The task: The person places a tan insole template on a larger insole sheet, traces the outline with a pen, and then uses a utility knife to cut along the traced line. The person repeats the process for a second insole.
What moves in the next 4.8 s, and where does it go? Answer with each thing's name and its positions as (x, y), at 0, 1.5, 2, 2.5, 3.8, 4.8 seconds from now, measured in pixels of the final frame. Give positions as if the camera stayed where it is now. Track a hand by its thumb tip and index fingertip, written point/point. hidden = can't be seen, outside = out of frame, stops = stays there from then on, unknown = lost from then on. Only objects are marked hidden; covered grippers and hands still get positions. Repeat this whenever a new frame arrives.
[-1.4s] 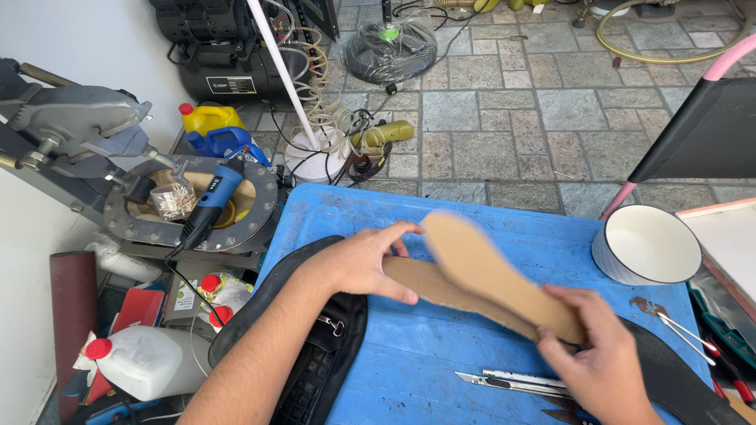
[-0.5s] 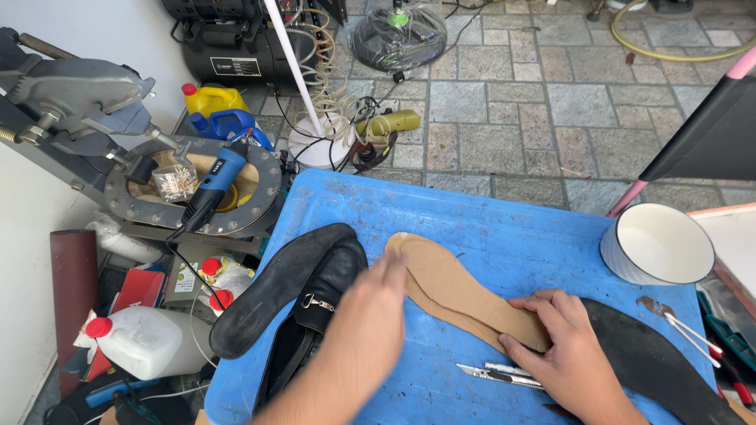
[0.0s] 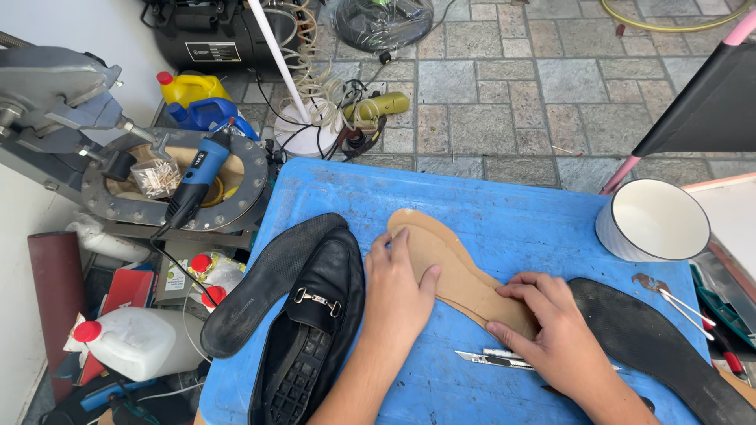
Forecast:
smaller tan insole template: (463, 281) (441, 234) (416, 251) (443, 260) (511, 256) (515, 275)
larger tan insole sheet: (449, 300) (449, 300) (449, 300) (449, 300) (474, 290) (445, 314)
white patterned pen: (504, 353) (501, 364) (546, 365) hidden (644, 305) (644, 305)
silver utility knife: (499, 361) (489, 370) (487, 352) (591, 289) (596, 314) (596, 314)
left hand: (434, 270)/(399, 229) (420, 227)/(421, 220) (407, 231)/(426, 219) (415, 224)/(477, 222) (469, 271)/(426, 204) (464, 281)/(423, 234)
right hand: (491, 330)/(502, 292) (501, 390)/(499, 366) (512, 377)/(497, 355) (576, 300)/(583, 255) (512, 309)/(547, 256) (510, 322)/(515, 288)

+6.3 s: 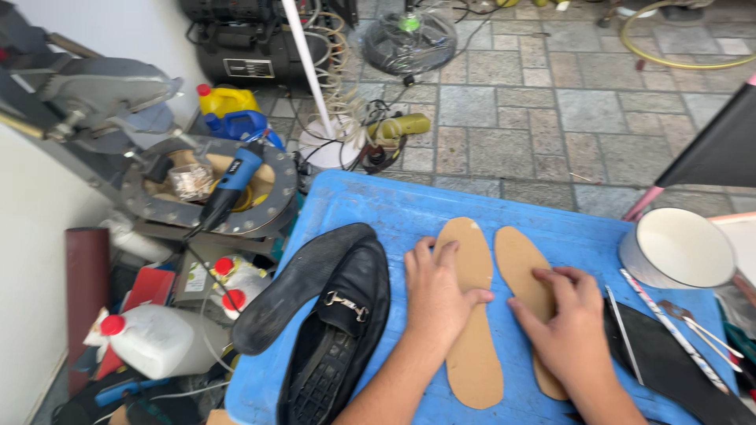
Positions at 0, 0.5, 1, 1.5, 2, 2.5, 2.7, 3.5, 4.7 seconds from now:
smaller tan insole template: (532, 295) (543, 293) (528, 301) (488, 310) (487, 308) (486, 311) (484, 311) (492, 313) (492, 313)
white patterned pen: (673, 331) (673, 331) (673, 331) (673, 331) (673, 331) (673, 331) (673, 331) (661, 298) (612, 258)
left hand: (490, 299)/(453, 244) (476, 285)/(457, 251) (473, 284)/(464, 251) (461, 271)/(462, 248) (465, 281)/(462, 255) (468, 280)/(461, 253) (468, 279)/(461, 252) (494, 349)/(479, 260) (491, 346)/(474, 253)
right hand: (516, 304)/(541, 272) (538, 301)/(586, 256) (528, 302)/(536, 265) (488, 348)/(485, 317) (493, 346)/(489, 318) (476, 357)/(493, 305) (473, 353)/(492, 305) (652, 307)/(667, 296) (572, 266)/(579, 254)

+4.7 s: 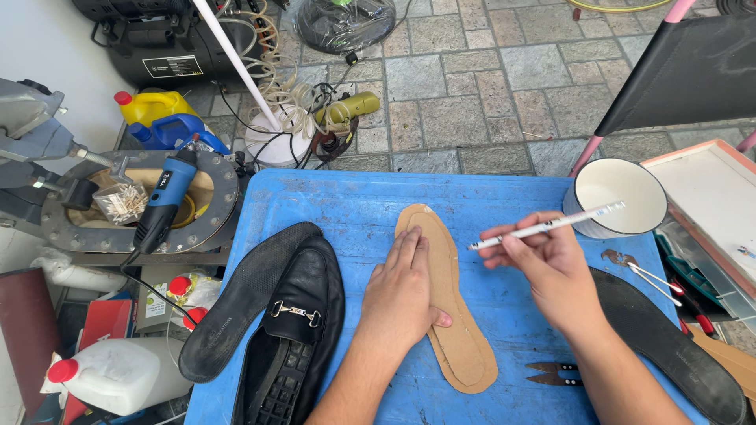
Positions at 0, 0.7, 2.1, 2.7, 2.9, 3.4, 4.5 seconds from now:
white patterned pen: (547, 226) (451, 178) (498, 306) (522, 337) (522, 335) (544, 380) (472, 384)
left hand: (447, 328)/(420, 237) (446, 333)/(416, 230) (448, 327)/(422, 233) (447, 316)/(436, 277) (459, 333)/(436, 274) (466, 351)/(432, 278) (459, 354)/(426, 294)
right hand: (512, 238)/(518, 225) (434, 194)/(438, 187) (471, 309)/(478, 298) (488, 339)/(495, 327) (489, 335)/(495, 321) (506, 371)/(513, 363) (454, 389)/(460, 376)

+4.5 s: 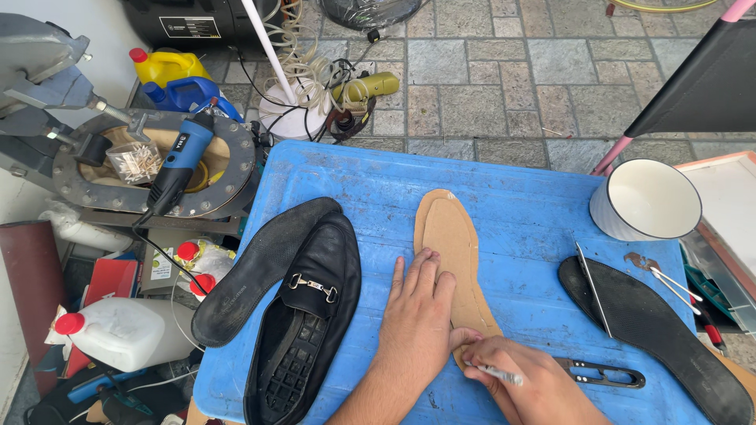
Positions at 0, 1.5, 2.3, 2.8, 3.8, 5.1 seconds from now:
white patterned pen: (494, 372) (552, 262) (520, 277) (486, 302) (577, 255) (544, 259)
left hand: (478, 342)/(448, 281) (488, 364)/(446, 280) stops
right hand: (471, 376)/(478, 364) (523, 281)/(517, 280) (497, 301)/(496, 297) (469, 329)/(467, 321) (539, 268)/(542, 255) (519, 273)/(518, 271)

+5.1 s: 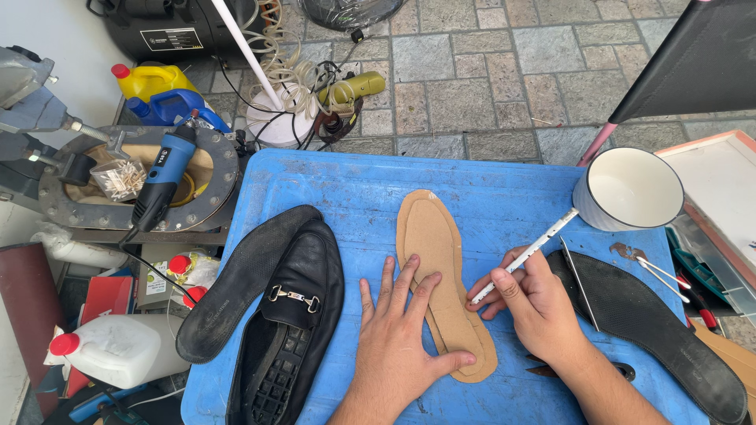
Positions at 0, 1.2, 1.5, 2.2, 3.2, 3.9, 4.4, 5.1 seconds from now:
white patterned pen: (524, 256) (455, 311) (445, 318) (439, 276) (435, 266) (416, 250) (402, 218) (409, 190)
left hand: (474, 366)/(434, 274) (470, 366)/(433, 276) (468, 365)/(433, 275) (475, 366)/(411, 263) (466, 366)/(412, 299) (471, 362)/(447, 312) (473, 363)/(449, 301) (460, 344)/(446, 306)
right hand: (500, 272)/(500, 269) (446, 344)/(446, 331) (444, 348)/(443, 337) (436, 302)/(429, 289) (422, 295)/(421, 280) (413, 280)/(413, 269) (404, 245)/(401, 236) (408, 217)/(406, 209)

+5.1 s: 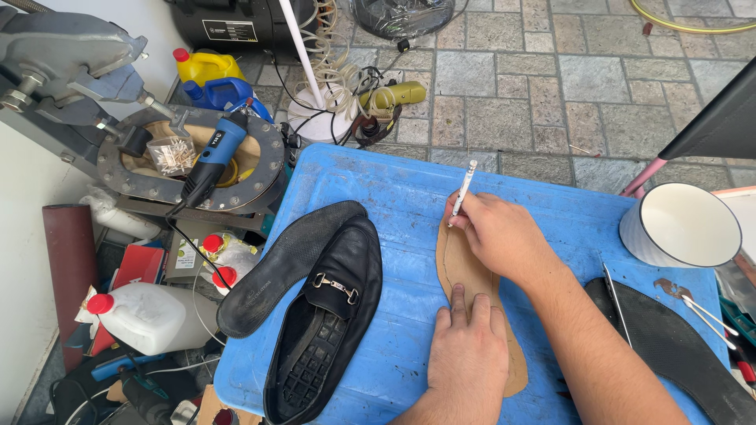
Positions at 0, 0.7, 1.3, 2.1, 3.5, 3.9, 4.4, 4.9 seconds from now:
larger tan insole sheet: (445, 279) (445, 279) (445, 279) (445, 279) (544, 299) (569, 325) (529, 328) (481, 277)
white patterned pen: (462, 194) (483, 173) (518, 196) (533, 295) (551, 274) stops
silver utility knife: (617, 303) (617, 303) (617, 303) (617, 303) (617, 303) (617, 303) (617, 303) (610, 362)
left hand: (492, 351)/(481, 312) (493, 343)/(478, 303) (493, 347)/(477, 297) (497, 370)/(481, 301) (504, 254)/(471, 205) (512, 300)/(478, 222) (476, 279)/(463, 262) (461, 261)/(451, 224)
right hand: (456, 220)/(454, 211) (473, 205)/(470, 199) (500, 223)/(497, 216) (511, 313)/(507, 300) (726, 278)/(728, 271) (650, 421)/(645, 379) (620, 320)/(640, 297) (601, 382)/(621, 382)

